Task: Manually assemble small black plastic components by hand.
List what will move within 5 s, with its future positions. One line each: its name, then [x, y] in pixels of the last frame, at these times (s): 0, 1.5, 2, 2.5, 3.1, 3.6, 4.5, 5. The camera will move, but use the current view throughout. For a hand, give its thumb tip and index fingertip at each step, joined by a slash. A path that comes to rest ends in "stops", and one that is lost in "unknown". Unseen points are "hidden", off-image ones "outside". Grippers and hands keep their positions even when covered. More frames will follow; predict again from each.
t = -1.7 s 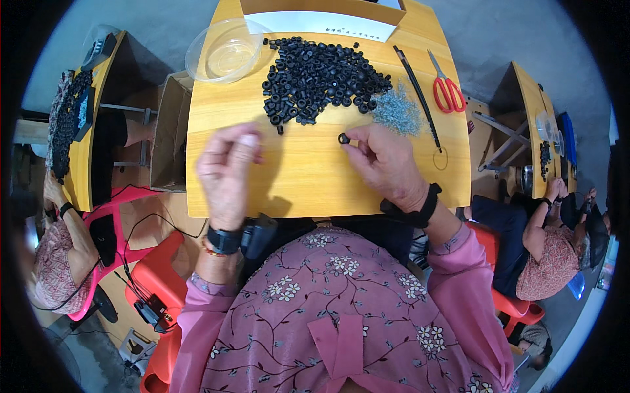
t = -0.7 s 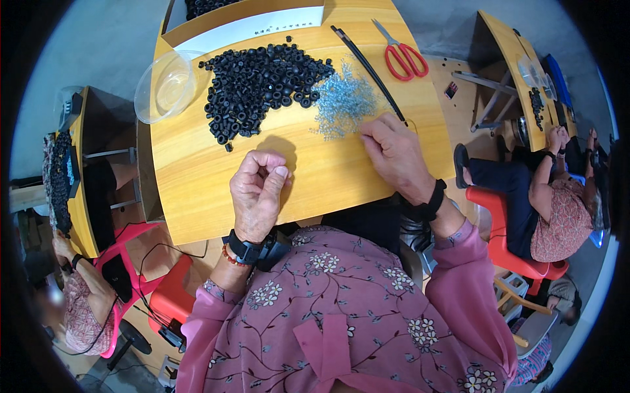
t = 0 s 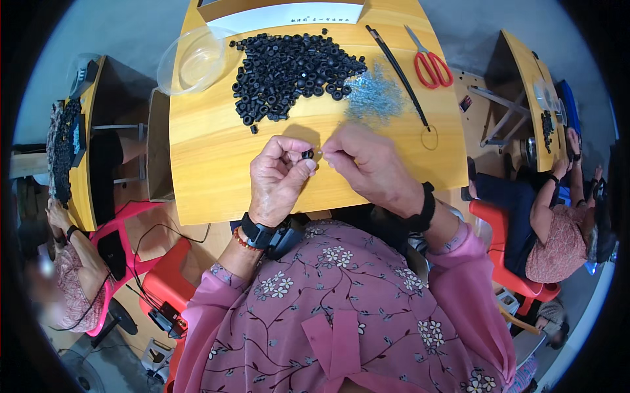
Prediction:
black plastic ring-shaped housing: [307, 154] [290, 155] [283, 155] [281, 152] [284, 151] [286, 153] stops
small black plastic plunger: hidden hidden [300, 127] [301, 139] [291, 145] [293, 144] [291, 148] [291, 153]
tiny metal spring: [319, 152] hidden hidden [281, 152] [284, 151] [287, 153] hidden hidden
left hand: [312, 161]/[305, 149] [294, 160]/[290, 150] [287, 160]/[282, 152] [286, 160]/[279, 146] [290, 159]/[281, 147] [292, 159]/[283, 148] [295, 159]/[284, 148] [298, 161]/[287, 152]
right hand: [332, 156]/[334, 153] [293, 119]/[291, 114] [307, 130]/[310, 124] [307, 144]/[298, 134] [299, 150]/[291, 140] [298, 149]/[294, 139] [296, 154]/[295, 145] [299, 155]/[296, 149]

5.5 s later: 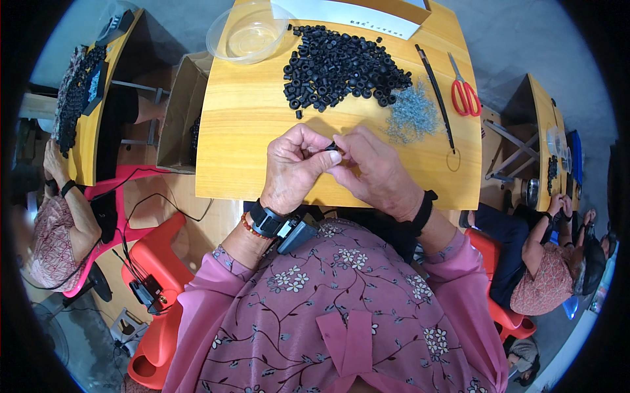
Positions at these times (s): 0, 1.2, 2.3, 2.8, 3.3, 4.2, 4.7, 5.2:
black plastic ring-shaped housing: [331, 148] [340, 155] [347, 163] [349, 158] [347, 156] [356, 156] [354, 154] [351, 156]
small black plastic plunger: [334, 145] [341, 151] [349, 161] [351, 155] [349, 152] [358, 153] stops
left hand: [336, 153]/[330, 145] [328, 150]/[334, 151] [337, 151]/[344, 154] [340, 148]/[346, 152] [338, 149]/[345, 157] [349, 154]/[354, 159] [349, 156]/[353, 158] [347, 160]/[349, 160]
right hand: [335, 168]/[340, 149] [340, 166]/[345, 151] [346, 169]/[353, 158] [345, 171]/[354, 153] [345, 170]/[361, 159] [351, 174]/[366, 157] [369, 161]/[359, 145] [364, 162]/[362, 152]

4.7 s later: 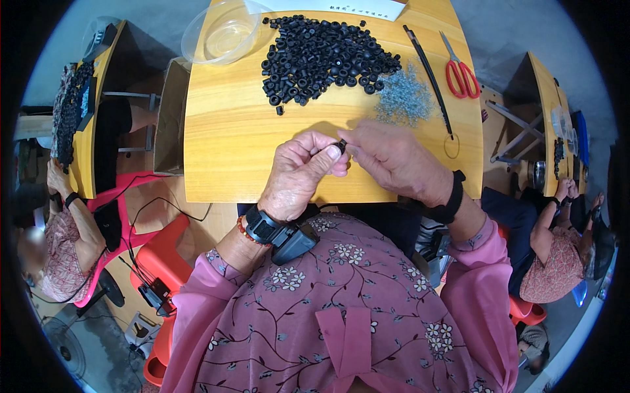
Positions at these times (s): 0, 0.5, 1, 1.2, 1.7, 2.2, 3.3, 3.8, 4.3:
black plastic ring-shaped housing: [340, 147] [336, 150] [335, 145] [338, 145] [338, 146] [338, 151] [166, 154] hidden hidden
small black plastic plunger: [343, 142] [341, 147] [337, 141] [338, 141] [338, 141] hidden [165, 149] hidden hidden
left hand: [335, 150]/[339, 151] [333, 154]/[335, 153] [329, 147]/[333, 148] [326, 145]/[332, 146] [326, 142]/[331, 144] [331, 145]/[338, 151] [156, 155]/[164, 143] [141, 134]/[124, 139] [186, 124]/[174, 111]
right hand: [355, 154]/[343, 138] [350, 156]/[347, 145] [340, 165]/[343, 146] [336, 162]/[347, 149] [334, 158]/[346, 146] [334, 160]/[345, 154] [359, 217]/[361, 212] [370, 202]/[378, 198] [363, 200]/[369, 192]

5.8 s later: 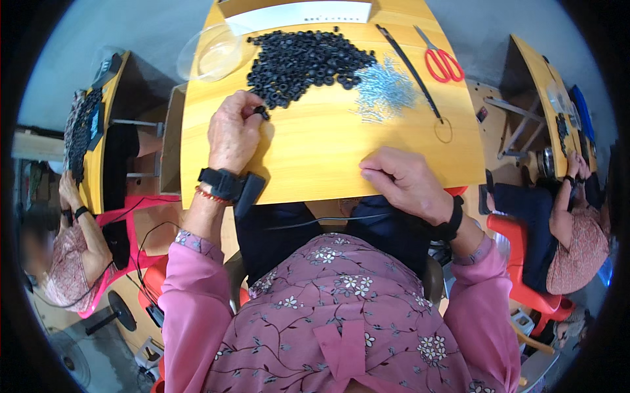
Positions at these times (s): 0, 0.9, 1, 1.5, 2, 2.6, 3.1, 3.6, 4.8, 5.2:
black plastic ring-shaped housing: [260, 111] [279, 145] [306, 160] [316, 176] [324, 179] [299, 168] [268, 151] [270, 151] [272, 157] [267, 152]
small black plastic plunger: [266, 117] [266, 117] [266, 117] [266, 117] [266, 117] [266, 117] [266, 117] [266, 117] [274, 152] [267, 151]
tiny metal spring: hidden hidden hidden [352, 168] [327, 166] [297, 164] [268, 148] [270, 148] [273, 154] hidden
left hand: [254, 117]/[256, 105] [275, 147]/[278, 135] [303, 163]/[308, 151] [315, 186]/[316, 161] [321, 187]/[321, 172] [290, 175]/[294, 158] [264, 159]/[265, 147] [266, 156]/[267, 145] [267, 162]/[269, 150] [259, 160]/[261, 146]
right hand: [369, 175]/[371, 171] [388, 138]/[391, 133] [393, 137]/[397, 133] [362, 175]/[361, 169] [333, 183]/[332, 175] [315, 170]/[303, 161] [291, 119]/[289, 109] [283, 124]/[283, 116] [289, 159]/[282, 149] [281, 156]/[268, 142]

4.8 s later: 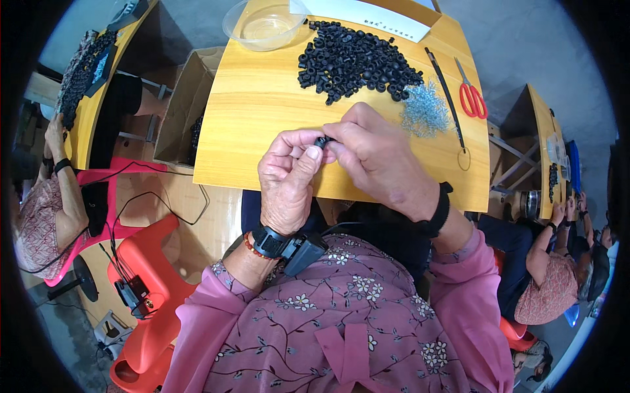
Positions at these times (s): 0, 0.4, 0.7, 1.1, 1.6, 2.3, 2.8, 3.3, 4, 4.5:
black plastic ring-shaped housing: [321, 142] [316, 136] [316, 137] [318, 137] [320, 139] [328, 144] [329, 147] [329, 152] [338, 162] [346, 169]
small black plastic plunger: [330, 139] [326, 136] [324, 131] [325, 131] [345, 132] [338, 135] [336, 138] [335, 147] [341, 158] [349, 165]
left hand: [315, 147]/[317, 135] [307, 143]/[310, 128] [311, 144]/[312, 131] [312, 143]/[313, 130] [314, 145]/[314, 131] [327, 155]/[322, 137] [329, 156]/[323, 136] [330, 161]/[321, 145] [325, 160]/[326, 153] [338, 165]/[342, 153]
right hand: [339, 149]/[334, 137] [333, 144]/[323, 126] [331, 140]/[322, 122] [333, 137]/[322, 121] [349, 141]/[343, 123] [345, 144]/[337, 129] [345, 144]/[337, 132] [346, 152]/[336, 140] [360, 161]/[342, 153] [362, 167]/[348, 158]

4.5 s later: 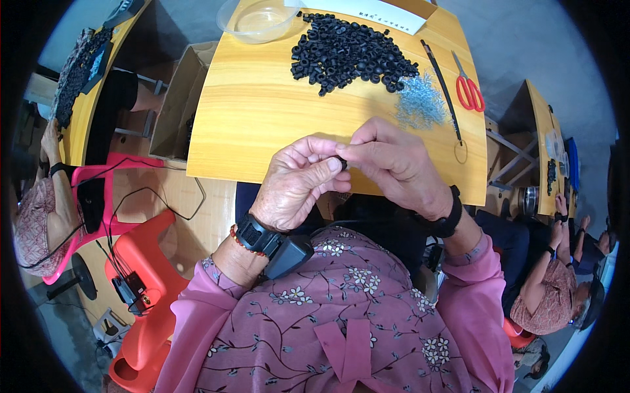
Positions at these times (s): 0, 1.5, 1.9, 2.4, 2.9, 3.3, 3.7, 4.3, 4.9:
black plastic ring-shaped housing: [341, 164] [344, 176] [342, 168] [343, 165] [344, 168] [345, 171] [355, 161] [349, 170] [351, 163]
small black plastic plunger: [344, 160] hidden [342, 157] [344, 159] [346, 162] [345, 166] [358, 153] [349, 166] [354, 157]
left hand: [332, 161]/[337, 148] [334, 167]/[341, 160] [331, 161]/[337, 154] [330, 159]/[338, 150] [332, 162]/[327, 152] [336, 167]/[327, 158] [340, 157]/[347, 154] [339, 165]/[343, 176] [331, 155]/[348, 165]
right hand: [357, 162]/[342, 153] [362, 170]/[339, 159] [351, 179]/[341, 142] [343, 181]/[343, 151] [344, 184]/[354, 166] [345, 185]/[356, 170] [353, 177]/[361, 156] [347, 185]/[355, 169] [348, 180]/[352, 159]

